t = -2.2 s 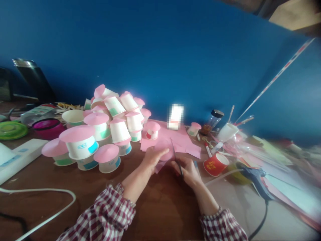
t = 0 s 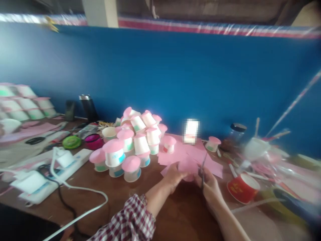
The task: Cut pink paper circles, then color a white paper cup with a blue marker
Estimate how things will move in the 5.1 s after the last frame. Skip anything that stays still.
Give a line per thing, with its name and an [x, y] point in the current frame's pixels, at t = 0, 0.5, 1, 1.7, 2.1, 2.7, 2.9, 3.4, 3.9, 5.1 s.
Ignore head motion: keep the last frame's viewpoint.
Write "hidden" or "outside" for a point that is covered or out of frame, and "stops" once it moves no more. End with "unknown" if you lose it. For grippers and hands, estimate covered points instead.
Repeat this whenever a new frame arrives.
dark-handled scissors: [203, 173] [199, 174] [195, 175] stops
pink paper circle cutout: [188, 169] [185, 166] [183, 162] [181, 159] stops

